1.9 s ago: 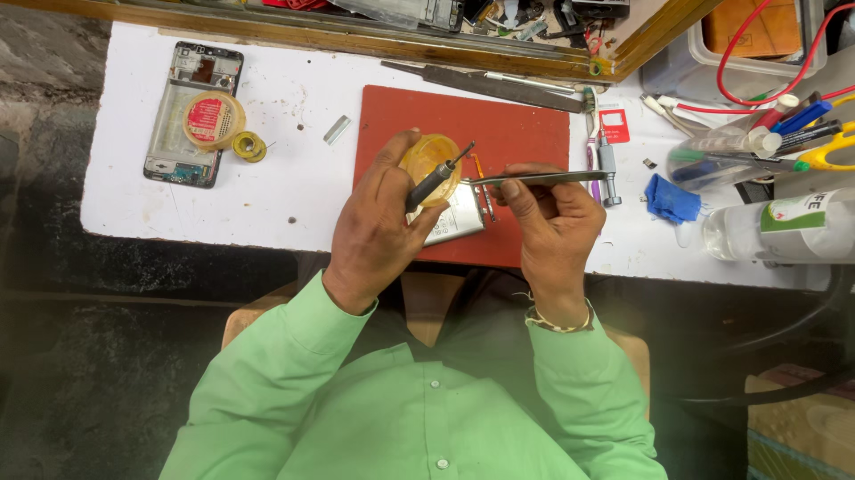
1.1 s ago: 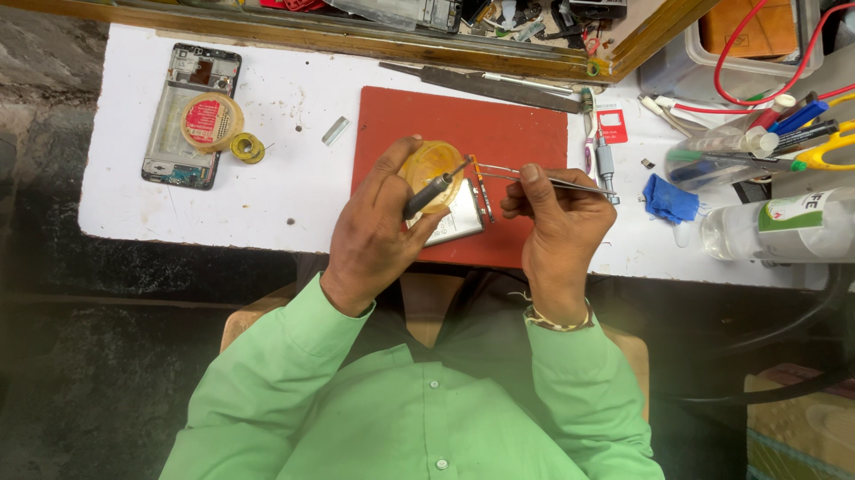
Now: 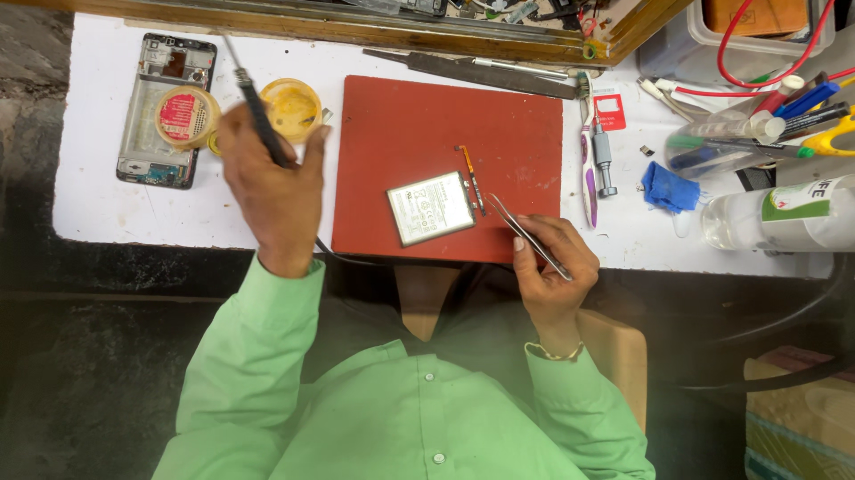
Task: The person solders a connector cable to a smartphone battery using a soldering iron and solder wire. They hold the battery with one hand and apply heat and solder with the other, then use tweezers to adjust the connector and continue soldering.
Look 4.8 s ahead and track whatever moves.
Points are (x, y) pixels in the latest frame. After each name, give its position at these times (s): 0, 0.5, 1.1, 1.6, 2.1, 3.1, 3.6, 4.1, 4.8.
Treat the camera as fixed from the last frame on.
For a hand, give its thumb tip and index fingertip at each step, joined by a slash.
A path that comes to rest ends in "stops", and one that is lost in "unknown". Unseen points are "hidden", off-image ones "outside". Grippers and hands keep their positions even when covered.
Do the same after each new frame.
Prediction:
dark-handled soldering iron: (261, 117) (456, 110) (458, 110) stops
metal tweezers: (530, 240) (518, 224) (517, 226) (517, 222) (527, 228) (529, 245) (543, 211) stops
left hand: (327, 137)/(285, 125) (471, 161)/(443, 150) stops
right hand: (522, 236)/(524, 218) (506, 222)/(515, 202) (504, 223)/(512, 203) (507, 220)/(512, 203) (514, 226)/(520, 208) (519, 243)/(522, 226) (549, 209)/(574, 198) (540, 202)/(564, 198) (540, 205)/(567, 202)

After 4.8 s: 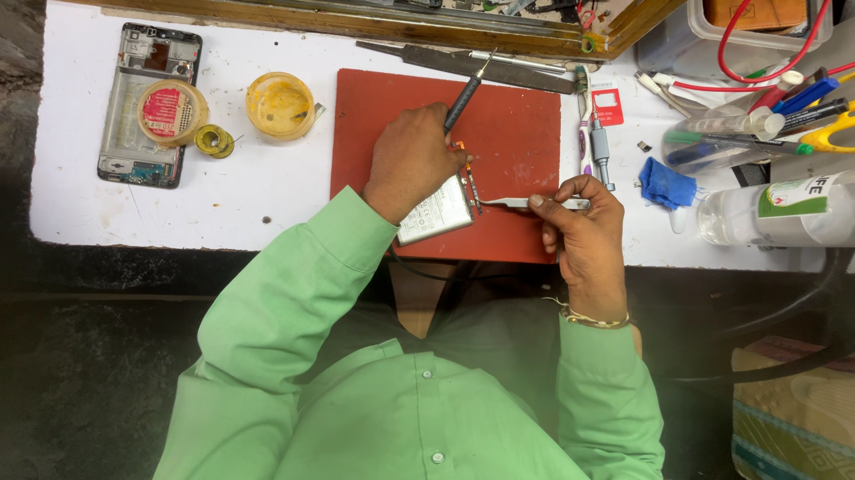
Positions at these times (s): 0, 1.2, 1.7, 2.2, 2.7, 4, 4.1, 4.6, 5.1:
dark-handled soldering iron: (458, 105) (473, 138) (514, 257) (560, 242) (529, 232) (546, 220) (541, 221) (546, 228) (535, 240)
metal tweezers: (534, 203) (569, 188) stops
silver smartphone battery: (434, 211) (434, 211) (434, 211) (437, 209) (457, 222) (471, 269) (468, 268) (455, 269) (468, 275)
left hand: (470, 159)/(443, 144) (497, 147)/(509, 210) (538, 278)/(515, 317) (417, 246)/(404, 188) (432, 268)/(425, 211) (449, 315)/(434, 276) (449, 316)/(429, 275) (437, 312)/(407, 265) (449, 315)/(433, 279)
right hand: (536, 201)/(563, 197) (466, 352)/(485, 342) (505, 340)/(536, 290) (579, 302)/(573, 250) (467, 276)/(515, 256) (511, 237)/(546, 227) (508, 236)/(543, 225) (516, 238)/(545, 229) (489, 248)/(522, 244)

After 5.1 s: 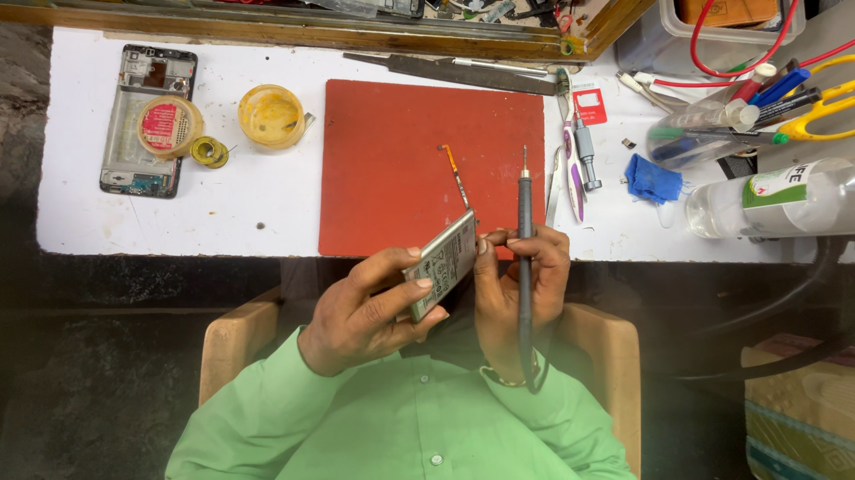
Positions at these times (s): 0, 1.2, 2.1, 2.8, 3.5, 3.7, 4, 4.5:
dark-handled soldering iron: (525, 237) (462, 260) (558, 240) (510, 241) stops
silver smartphone battery: (444, 264) (419, 224) (434, 198) (434, 197) stops
left hand: (443, 315)/(424, 278) (434, 261)/(390, 180) (435, 245)/(401, 173) (432, 244)/(398, 174) (433, 243)/(400, 172) (434, 243)/(402, 172) stops
right hand: (480, 248)/(512, 242) (438, 263)/(454, 279) (548, 245)/(562, 221) (498, 231)/(508, 214) (490, 231)/(499, 218) stops

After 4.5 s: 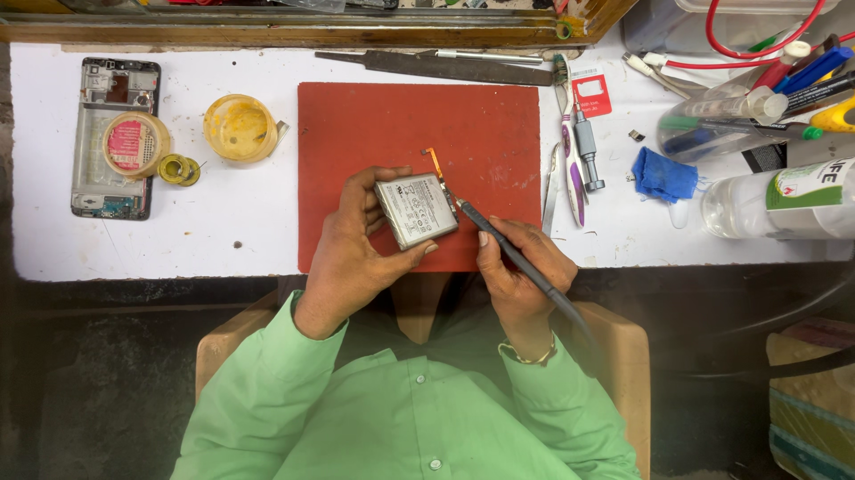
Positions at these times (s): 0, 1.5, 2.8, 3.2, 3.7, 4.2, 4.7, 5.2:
right hand: (485, 229)/(496, 217) (482, 233)/(493, 225) (483, 234)/(493, 224) (483, 234)/(494, 221) (485, 233)/(493, 219) (482, 242)/(481, 223) stops

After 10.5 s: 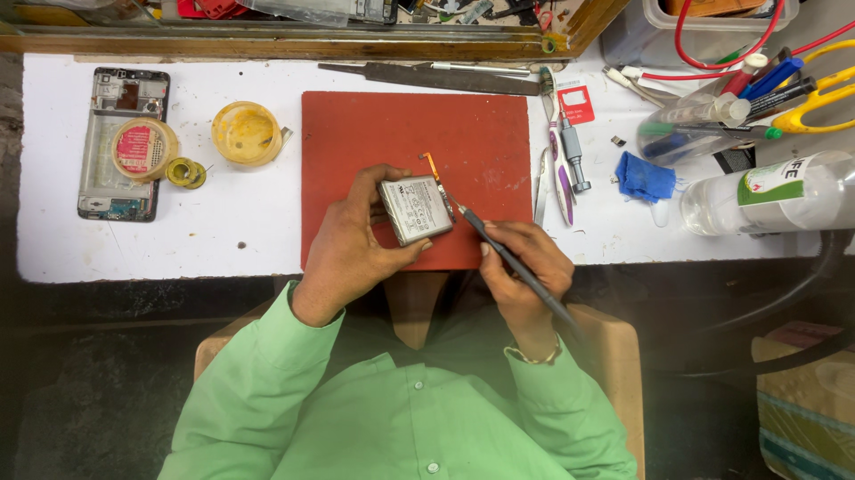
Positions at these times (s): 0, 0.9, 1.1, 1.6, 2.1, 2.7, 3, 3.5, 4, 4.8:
dark-handled soldering iron: (504, 252) (508, 269) (506, 271) (496, 272) stops
right hand: (489, 242)/(492, 223) (496, 263)/(500, 245) (493, 266)/(498, 248) (488, 268)/(491, 246) (484, 265)/(488, 246) (483, 270)/(488, 253) (483, 267)/(486, 249) stops

